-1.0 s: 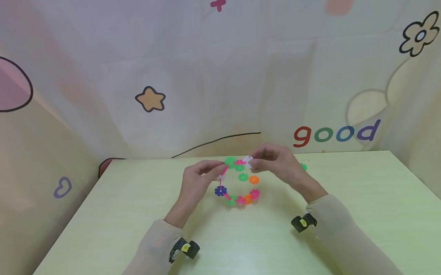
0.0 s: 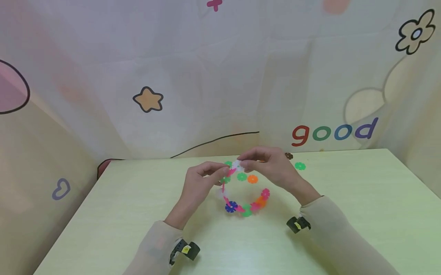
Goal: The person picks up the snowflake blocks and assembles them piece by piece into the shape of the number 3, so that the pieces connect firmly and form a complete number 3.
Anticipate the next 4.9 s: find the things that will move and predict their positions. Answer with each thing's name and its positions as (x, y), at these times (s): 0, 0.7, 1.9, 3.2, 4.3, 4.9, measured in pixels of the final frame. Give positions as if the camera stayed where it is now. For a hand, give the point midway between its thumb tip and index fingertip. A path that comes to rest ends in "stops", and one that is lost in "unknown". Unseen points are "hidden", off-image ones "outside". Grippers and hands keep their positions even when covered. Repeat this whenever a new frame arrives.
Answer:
orange snowflake block: hidden (275, 163) (276, 158) (237, 167) stops
right hand: (242, 161) (256, 150) (273, 159) (242, 168) (257, 153) (296, 154)

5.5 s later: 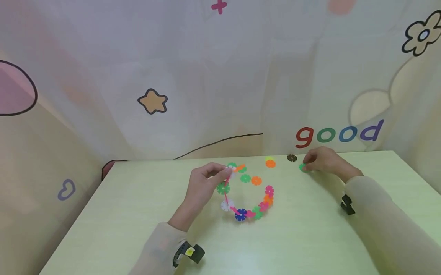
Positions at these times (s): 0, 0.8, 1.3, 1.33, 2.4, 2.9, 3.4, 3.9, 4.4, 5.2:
multicolored snowflake block assembly: (227, 205) (226, 206) (227, 206) (227, 206) (225, 207) (223, 206) (223, 205) (223, 199) (220, 199) (223, 204)
green snowflake block: (303, 167) (263, 154) (254, 159) (253, 159) (249, 165) (247, 165) (247, 164) (250, 161) (249, 162) (255, 169)
right hand: (301, 165) (266, 149) (258, 156) (257, 156) (253, 163) (251, 164) (251, 162) (254, 160) (257, 152) (260, 176)

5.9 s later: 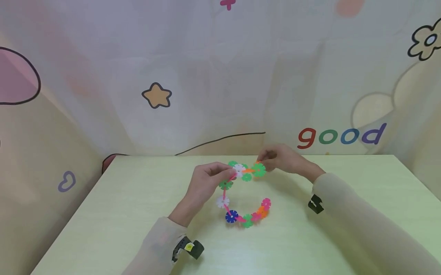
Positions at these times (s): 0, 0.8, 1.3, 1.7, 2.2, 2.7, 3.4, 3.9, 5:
multicolored snowflake block assembly: (223, 202) (219, 200) (216, 204) (214, 206) (212, 206) (212, 206) (211, 206) (211, 205) (211, 201)
orange snowflake block: (249, 171) (252, 177) (254, 184) (252, 186) hidden hidden hidden hidden (247, 185)
green snowflake block: (259, 170) (262, 179) (263, 187) (261, 191) (260, 198) (259, 192) (259, 192) (258, 192) (254, 189)
orange snowflake block: (258, 163) (243, 159) (243, 167) (242, 168) (241, 171) (242, 173) (242, 173) (241, 174) (236, 171)
left hand: (236, 170) (239, 171) (240, 174) (240, 176) (241, 177) (241, 178) (241, 178) (240, 177) (237, 174)
right hand: (260, 162) (244, 155) (244, 162) (244, 165) (243, 176) (242, 178) (243, 178) (242, 178) (250, 152)

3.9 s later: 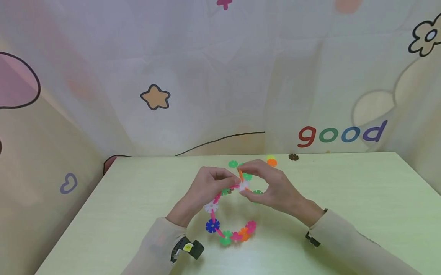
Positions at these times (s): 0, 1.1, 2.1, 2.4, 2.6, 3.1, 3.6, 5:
orange snowflake block: hidden (247, 186) (248, 181) (248, 183) (247, 186) (248, 191) (248, 193) (247, 196)
green snowflake block: (258, 192) (254, 189) (256, 184) (256, 187) (254, 191) (255, 196) (255, 198) (252, 202)
green snowflake block: (247, 177) (247, 177) (248, 175) (250, 174) (249, 163) (244, 158) (243, 163) (240, 168)
right hand: (242, 179) (250, 152) (248, 174) (250, 169) (250, 160) (248, 154) (246, 157) (245, 164)

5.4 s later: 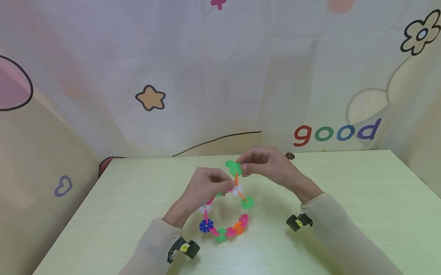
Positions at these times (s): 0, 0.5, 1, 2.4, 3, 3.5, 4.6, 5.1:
multicolored snowflake block assembly: (205, 208) (210, 201) (218, 208) (220, 211) (221, 211) (219, 214) (215, 215) (215, 216)
orange snowflake block: (242, 196) (246, 188) (248, 181) (248, 183) (249, 183) (249, 189) (247, 196) (245, 198)
green snowflake block: (247, 203) (254, 193) (257, 182) (257, 183) (258, 183) (258, 191) (256, 200) (254, 202)
green snowflake block: (236, 170) (234, 163) (230, 163) (226, 168) (226, 169) (228, 169) (231, 171) (231, 173)
green snowflake block: (239, 167) (239, 167) (239, 167) (239, 166) (241, 163) (241, 154) (233, 160) (233, 163)
left hand: (236, 181) (234, 171) (228, 164) (226, 167) (226, 166) (228, 165) stops
right hand: (241, 164) (240, 159) (233, 158) (239, 163) (243, 160) (244, 151) (238, 156) (238, 159)

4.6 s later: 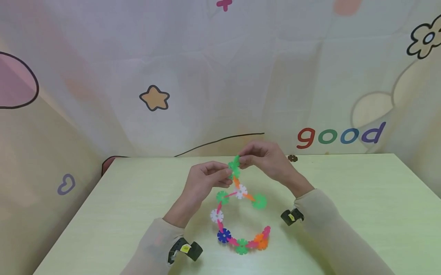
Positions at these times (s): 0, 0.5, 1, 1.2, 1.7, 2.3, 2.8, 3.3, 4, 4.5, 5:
multicolored snowflake block assembly: (217, 216) (218, 217) (218, 215) (217, 215) (218, 219) (222, 218) (225, 222) stops
orange snowflake block: (250, 198) (248, 200) (249, 199) (250, 196) (250, 194) (250, 189) (250, 190) (251, 190) (254, 188) (256, 191) (254, 193)
green snowflake block: (259, 202) (257, 204) (258, 204) (259, 199) (259, 195) (259, 189) (260, 189) (261, 188) (264, 188) (265, 191) (263, 194)
green snowflake block: (234, 173) (233, 174) (233, 175) (234, 174) (231, 176) (228, 175) (226, 177) (228, 178) (230, 175) (232, 175) (234, 175)
green snowflake block: (236, 161) (235, 164) (235, 164) (236, 163) (231, 165) (226, 165) (224, 167) (225, 168) (227, 165) (231, 165) (233, 165)
green snowflake block: (232, 164) (232, 164) (232, 164) (232, 164) (232, 164) (232, 164) (232, 164) (232, 166) (238, 156) (243, 149) (237, 153)
right hand: (241, 157) (241, 160) (240, 160) (239, 160) (235, 159) (244, 149) (238, 159) (234, 165) (241, 154) (246, 147) (240, 149)

